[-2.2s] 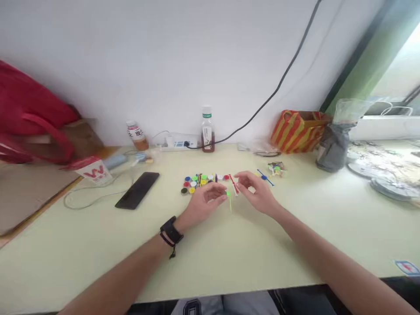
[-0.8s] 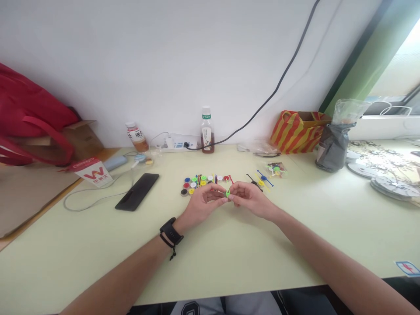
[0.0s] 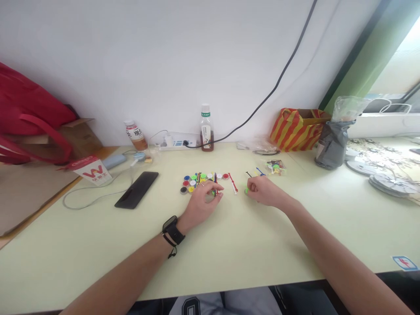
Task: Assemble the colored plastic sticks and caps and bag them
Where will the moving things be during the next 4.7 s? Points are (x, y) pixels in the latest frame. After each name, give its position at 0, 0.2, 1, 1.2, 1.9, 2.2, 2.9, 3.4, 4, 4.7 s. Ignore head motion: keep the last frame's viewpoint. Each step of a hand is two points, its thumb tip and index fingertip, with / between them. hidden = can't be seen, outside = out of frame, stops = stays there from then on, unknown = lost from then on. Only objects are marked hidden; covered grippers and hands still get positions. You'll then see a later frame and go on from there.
green stick-and-cap spinner: (247, 191) (247, 185) hidden hidden hidden hidden (253, 178) stops
white plastic stick: (233, 186) (233, 186) hidden hidden (234, 192) (232, 182) (227, 178) (232, 185) (235, 182) (226, 193)
white plastic cap: (219, 176) (219, 176) (219, 176) (219, 176) (219, 176) (219, 176) (219, 176) (227, 190) (220, 196) (223, 190)
left hand: (220, 193)/(223, 192) (221, 194)/(224, 193) (221, 194)/(224, 194) (221, 194)/(224, 194) (221, 194)/(224, 195) (221, 196)/(226, 194) (221, 195)/(224, 195) (222, 195)/(225, 190) (226, 199)/(224, 195) (229, 198)/(230, 190)
right hand: (252, 194)/(255, 194) (253, 188)/(255, 190) (239, 188)/(235, 190) (239, 189)/(235, 190) (238, 187)/(235, 190) (242, 182)/(239, 185) (234, 187)/(226, 186) (236, 186)/(244, 192) (236, 185)/(230, 188) (231, 193)/(229, 194)

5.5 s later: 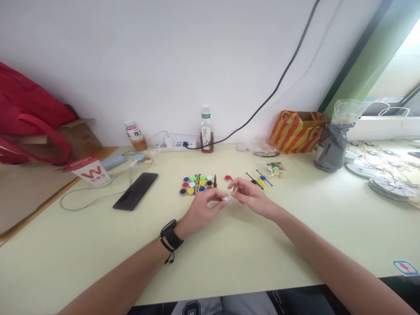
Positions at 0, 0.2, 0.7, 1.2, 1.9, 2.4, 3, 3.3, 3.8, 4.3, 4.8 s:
white plastic stick: (229, 196) (230, 196) (229, 198) (227, 194) (229, 185) (244, 195) hidden hidden hidden hidden hidden
white plastic cap: (226, 199) (227, 198) (227, 194) (226, 192) (232, 189) hidden hidden hidden hidden hidden hidden
left hand: (228, 202)/(230, 199) (230, 203)/(231, 200) (227, 198)/(225, 192) (227, 197)/(225, 191) (224, 192)/(222, 186) (222, 193)/(222, 189) (223, 195)/(224, 192) (222, 196)/(225, 193) (223, 196)/(225, 194) stops
right hand: (231, 192)/(231, 191) (231, 190)/(231, 189) (235, 189)/(229, 181) (236, 184)/(244, 196) (234, 192)/(235, 193) (252, 202)/(255, 200) (241, 190)/(238, 189) (244, 189)/(241, 192) (239, 184)/(234, 184) (240, 187)/(234, 188) (239, 183)/(232, 184)

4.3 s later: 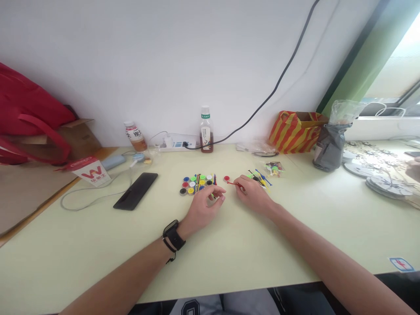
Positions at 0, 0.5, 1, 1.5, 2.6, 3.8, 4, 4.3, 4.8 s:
red plastic stick: (235, 185) (237, 182) (231, 197) (229, 192) (234, 198) (230, 201) (227, 195) stops
red plastic cap: (226, 179) (226, 179) (225, 197) (225, 203) (226, 198) (229, 198) (226, 193) stops
left hand: (222, 197)/(226, 194) (224, 199)/(226, 196) (224, 201)/(225, 192) (227, 206)/(226, 204) (231, 202)/(232, 199) (229, 201)/(228, 196) (227, 197)/(225, 192) (224, 193)/(222, 188) (225, 194)/(223, 188)
right hand: (239, 187)/(234, 187) (238, 183)/(231, 184) (237, 199)/(235, 203) (236, 198)/(235, 195) (230, 201)/(229, 195) (233, 188)/(232, 181) (235, 186)/(231, 184) (234, 191)/(230, 175) (230, 193)/(232, 193)

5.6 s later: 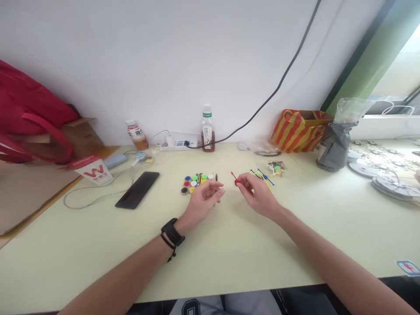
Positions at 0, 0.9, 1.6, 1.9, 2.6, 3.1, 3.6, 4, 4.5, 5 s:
green stick-and-cap spinner: (253, 174) (249, 176) (239, 187) stops
red plastic stick: (236, 179) (240, 195) stops
red plastic cap: (237, 182) (239, 194) stops
black stick-and-cap spinner: (255, 173) hidden (248, 194) stops
clear plastic bag: hidden hidden hidden (260, 148) (258, 149) (254, 144) (239, 150) (230, 172) (221, 180) (223, 174)
left hand: (227, 192)/(224, 188) (227, 194)/(225, 195) (229, 200)/(229, 202) (233, 202)/(232, 205) (226, 172)/(225, 170) (213, 159)/(214, 158) (232, 167)/(229, 164) (224, 175)/(222, 179) (215, 171)/(214, 178) (214, 170)/(218, 175)
right hand: (238, 185)/(237, 187) (249, 180)/(250, 179) (247, 181)/(250, 188) (248, 171)/(256, 181) (250, 158)/(251, 154) (253, 144)/(253, 137) (249, 149)/(255, 144) (233, 173)/(236, 167) (218, 164)/(213, 166) (227, 159)/(229, 164)

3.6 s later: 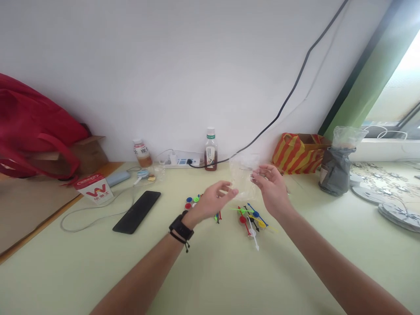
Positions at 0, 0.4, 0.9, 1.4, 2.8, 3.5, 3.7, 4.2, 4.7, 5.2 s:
green stick-and-cap spinner: (243, 211) (243, 211) (243, 211) (243, 211) (243, 211) (240, 204) (240, 202) (249, 191) (238, 175) (218, 188)
red plastic stick: (245, 222) (245, 222) (245, 222) (245, 222) (245, 222) (245, 222) (237, 211) stops
red plastic cap: (243, 220) (243, 220) (243, 220) (243, 220) (243, 220) (243, 220) (236, 211) stops
clear plastic bag: (244, 175) (236, 199) (227, 208) (229, 200) (229, 183) (211, 176) (212, 178) (219, 182) (222, 187) (220, 188)
left hand: (237, 192)/(233, 186) (228, 199)/(226, 202) (220, 194)/(218, 201) (219, 194)/(223, 198) (229, 195)/(238, 168) (212, 193)/(210, 172) (213, 194)/(213, 174) (215, 199)/(217, 182) (221, 203)/(228, 189) (216, 196)/(224, 187)
right hand: (253, 174)/(259, 168) (238, 198)/(240, 191) (224, 191)/(219, 191) (232, 184)/(234, 189) (237, 164)/(219, 183) (240, 207)/(234, 210) (237, 198)/(233, 196) (254, 186)/(250, 188) (250, 170)/(245, 171) (243, 202)/(237, 201)

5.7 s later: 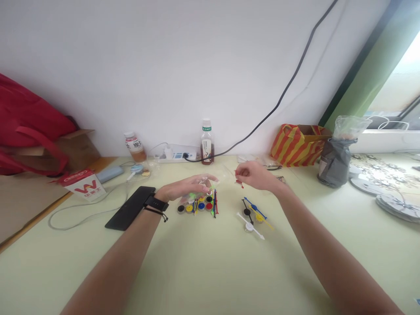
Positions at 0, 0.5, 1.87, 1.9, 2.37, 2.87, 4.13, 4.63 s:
green stick-and-cap spinner: (192, 196) hidden (203, 205) (203, 205) (202, 206) (203, 205) (213, 183) (210, 188)
red plastic stick: (240, 182) (235, 165) (232, 177) (231, 177) (245, 160) (231, 177) (215, 173) (216, 175)
red plastic cap: (239, 179) (235, 165) (232, 177) (231, 177) (247, 160) (229, 179) (213, 176) (213, 182)
black stick-and-cap spinner: (247, 212) (247, 212) (247, 212) (247, 212) (247, 212) (247, 212) (247, 212) (251, 195)
blue stick-and-cap spinner: (254, 207) (254, 207) (254, 207) (254, 207) (254, 207) (254, 207) (254, 207) (257, 195)
clear plastic bag: (213, 183) hidden (216, 192) (216, 192) (216, 194) (216, 193) (220, 176) (222, 179)
right hand: (239, 179)/(237, 179) (241, 152)/(238, 155) (239, 166)/(240, 168) (239, 166)/(240, 168) (254, 152)/(256, 151) (234, 168)/(237, 169) (243, 189)/(241, 188) (253, 187)/(253, 187)

